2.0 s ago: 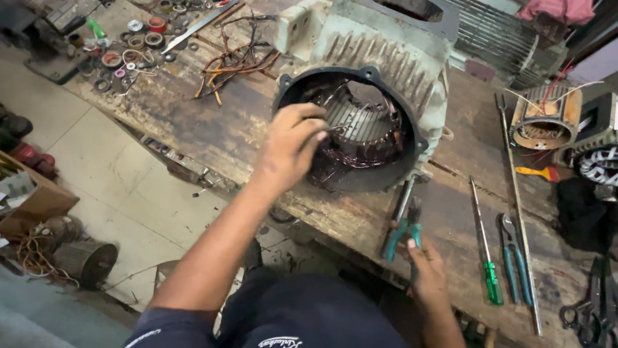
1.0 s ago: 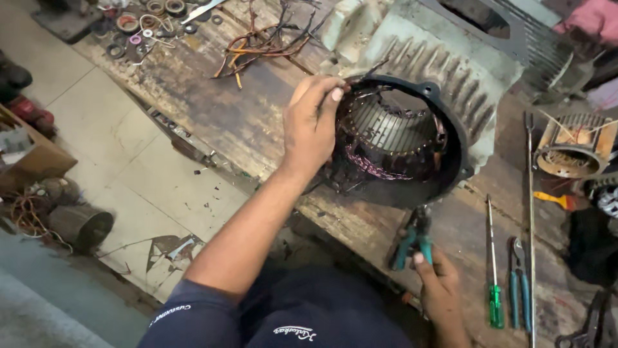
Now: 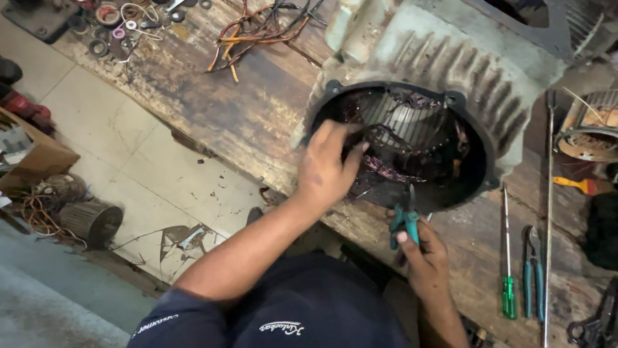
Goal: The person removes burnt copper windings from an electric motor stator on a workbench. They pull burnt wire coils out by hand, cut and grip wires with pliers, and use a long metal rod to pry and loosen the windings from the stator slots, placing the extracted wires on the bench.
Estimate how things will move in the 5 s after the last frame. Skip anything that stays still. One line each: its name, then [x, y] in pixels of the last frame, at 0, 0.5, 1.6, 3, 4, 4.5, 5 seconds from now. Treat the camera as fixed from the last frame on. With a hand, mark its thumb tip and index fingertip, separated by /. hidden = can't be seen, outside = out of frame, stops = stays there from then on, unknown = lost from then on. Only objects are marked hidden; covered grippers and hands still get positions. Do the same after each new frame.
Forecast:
teal-handled cutting pliers: [407, 218] [420, 231] [415, 225] [464, 153] [467, 144] [474, 146] [497, 163]
left hand: [362, 144]/[357, 127] [371, 152]/[359, 146] [388, 171]/[380, 138] [410, 172]/[404, 170] [412, 175]/[410, 171] [413, 175]/[411, 169] [415, 177]/[414, 169]
right hand: [402, 235]/[396, 221] [417, 250]/[410, 233] [415, 243]/[408, 230] [454, 176]/[481, 184] [465, 164]/[491, 171] [457, 168]/[501, 167] [497, 197]/[543, 188]

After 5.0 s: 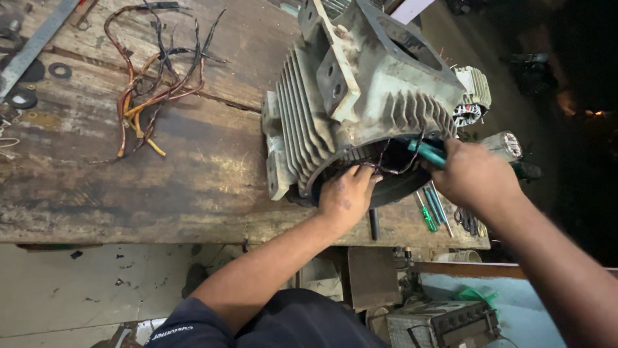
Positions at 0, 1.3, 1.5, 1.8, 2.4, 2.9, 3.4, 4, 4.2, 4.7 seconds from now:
teal-handled cutting pliers: [423, 150] [406, 202] [410, 199] [403, 197] [410, 187] [413, 179] [413, 178] [380, 197] [374, 201] [368, 182]
burnt wire with orange sleeve: hidden [327, 185] [333, 186] [329, 188] [333, 188] [334, 189] [334, 188] [296, 194] [293, 192] [362, 180]
left hand: [378, 179]/[371, 173] [358, 220]/[367, 207] [359, 220]/[368, 206] [356, 219]/[363, 206] [358, 221]/[366, 205] [358, 222]/[367, 206] [358, 222]/[366, 206] [300, 225]/[289, 214] [298, 214]/[291, 205] [380, 192]/[364, 193]
right hand: [435, 172]/[453, 157] [401, 223]/[387, 206] [402, 221]/[389, 206] [397, 220]/[384, 208] [408, 211]/[390, 201] [411, 202]/[392, 196] [410, 200]/[391, 194] [378, 216]/[366, 205] [372, 220]/[362, 208] [364, 203]/[355, 188]

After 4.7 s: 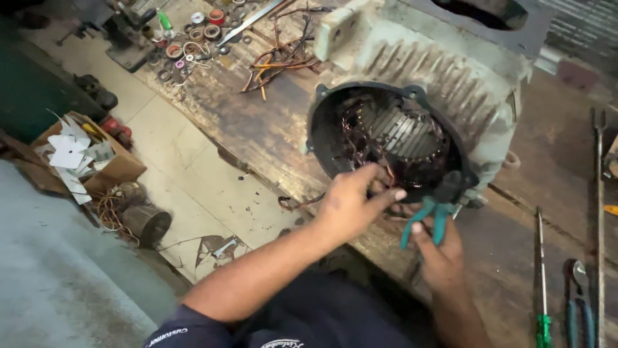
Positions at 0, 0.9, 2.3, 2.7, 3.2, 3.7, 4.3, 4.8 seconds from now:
teal-handled cutting pliers: [435, 208] [457, 242] [469, 198] [537, 194] [403, 229] [399, 249] [303, 156] [315, 135]
burnt wire with orange sleeve: [388, 172] [372, 176] [388, 126] [444, 150] [399, 165] stops
short charred black wire: hidden hidden hidden hidden [302, 163] [308, 149] [291, 141] [323, 182]
left hand: [399, 193]/[383, 186] [350, 161]/[344, 134] [318, 180]/[337, 159] [363, 174]/[351, 168] [305, 164]/[298, 173] [313, 154]/[299, 162] [294, 143]/[286, 158] [339, 160]/[329, 163]
right hand: [415, 226]/[417, 207] [433, 256]/[436, 236] [443, 232]/[443, 187] [508, 220]/[501, 190] [392, 244]/[393, 222] [392, 260]/[395, 237] [300, 177]/[292, 161] [320, 156]/[309, 141]

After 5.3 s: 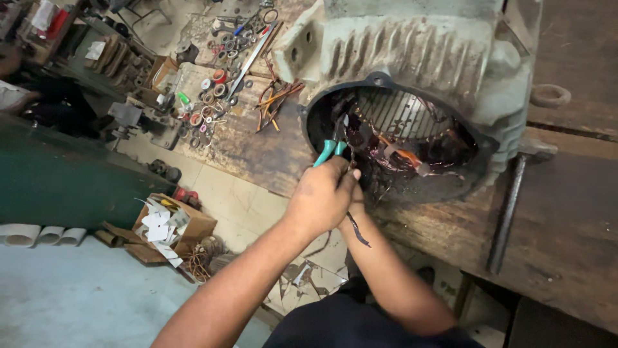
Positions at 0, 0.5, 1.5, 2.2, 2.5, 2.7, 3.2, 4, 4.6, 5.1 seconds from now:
teal-handled cutting pliers: [334, 145] [333, 153] [500, 293] [503, 304] [499, 292] [495, 275] [398, 234] [366, 196] [409, 181] [425, 175]
short charred black wire: [351, 201] [363, 209] [258, 139] [292, 100] [276, 96] [269, 106] stops
thin charred black wire: [325, 242] [325, 242] [325, 242] [325, 242] [325, 242] [325, 242] [303, 201] [301, 203] [350, 217] [363, 218]
left hand: [356, 174]/[347, 177] [370, 206]/[370, 199] [260, 142]/[263, 135] [294, 78]/[293, 82] [283, 99]/[279, 91] [328, 188]/[328, 188] [310, 179]/[313, 191] [321, 181]/[319, 196] [363, 196]/[366, 209] [371, 198]/[375, 213]
right hand: [340, 157]/[322, 151] [340, 166]/[314, 181] [476, 301]/[478, 280] [487, 303]/[493, 283] [480, 305]/[481, 286] [481, 286]/[478, 272] [400, 250]/[388, 243] [364, 211]/[363, 199] [406, 202]/[428, 203] [417, 193]/[439, 196]

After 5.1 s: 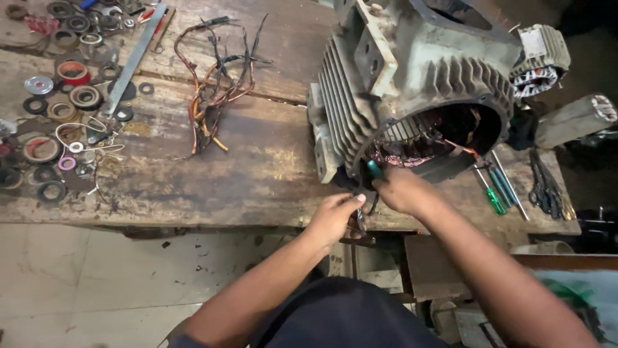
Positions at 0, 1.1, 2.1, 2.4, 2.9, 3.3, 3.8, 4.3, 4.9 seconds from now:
teal-handled cutting pliers: [373, 170] [403, 228] [407, 224] [407, 223] [403, 220] [406, 198] [425, 182] [440, 167] [374, 127]
burnt wire with orange sleeve: [465, 151] [465, 151] [465, 151] [465, 151] [432, 148] [360, 160] [389, 156] [411, 149] hidden
thin charred black wire: [359, 217] [223, 165] [211, 111] stops
left hand: [361, 197]/[365, 209] [243, 160]/[238, 155] [359, 184]/[360, 179] [403, 150]/[402, 145] [375, 142]/[376, 140] [318, 153]/[329, 152] [364, 154]/[361, 154] [399, 147]/[388, 149] [386, 165]/[383, 159]
right hand: [375, 185]/[384, 183] [404, 244]/[395, 240] [412, 244]/[403, 227] [414, 240]/[402, 224] [411, 237]/[396, 223] [417, 221]/[398, 203] [426, 196]/[407, 181] [440, 186]/[423, 181] [384, 133]/[369, 141]

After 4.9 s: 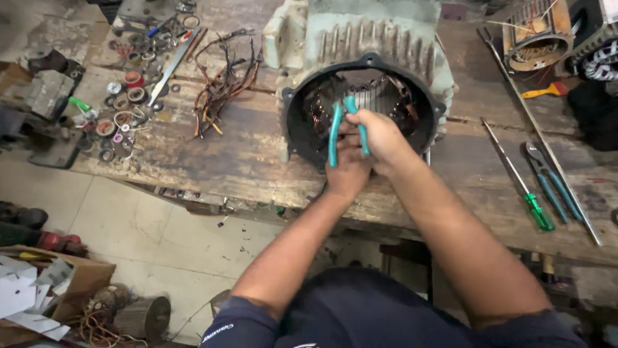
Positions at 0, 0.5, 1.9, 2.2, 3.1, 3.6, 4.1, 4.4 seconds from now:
teal-handled cutting pliers: [344, 111] [333, 99] [332, 150] [428, 210] [422, 243] [421, 214] [407, 246] [432, 260]
burnt wire with orange sleeve: hidden hidden [379, 159] [279, 182] [210, 97] hidden hidden hidden
charred wire with curled end: [320, 193] [320, 193] [320, 193] [320, 193] [320, 193] [322, 180] [301, 169] [304, 173]
left hand: [371, 154]/[369, 148] [372, 152]/[362, 156] [357, 159]/[349, 160] [291, 187]/[281, 182] [253, 169]/[254, 158] [319, 190]/[315, 189] [280, 181]/[273, 181] [286, 186]/[280, 183]
right hand: [353, 117]/[342, 126] [335, 101]/[326, 111] [334, 170]/[309, 169] [419, 254]/[389, 211] [411, 268]/[418, 246] [422, 238]/[415, 226] [417, 273]/[410, 246] [432, 282]/[431, 256]

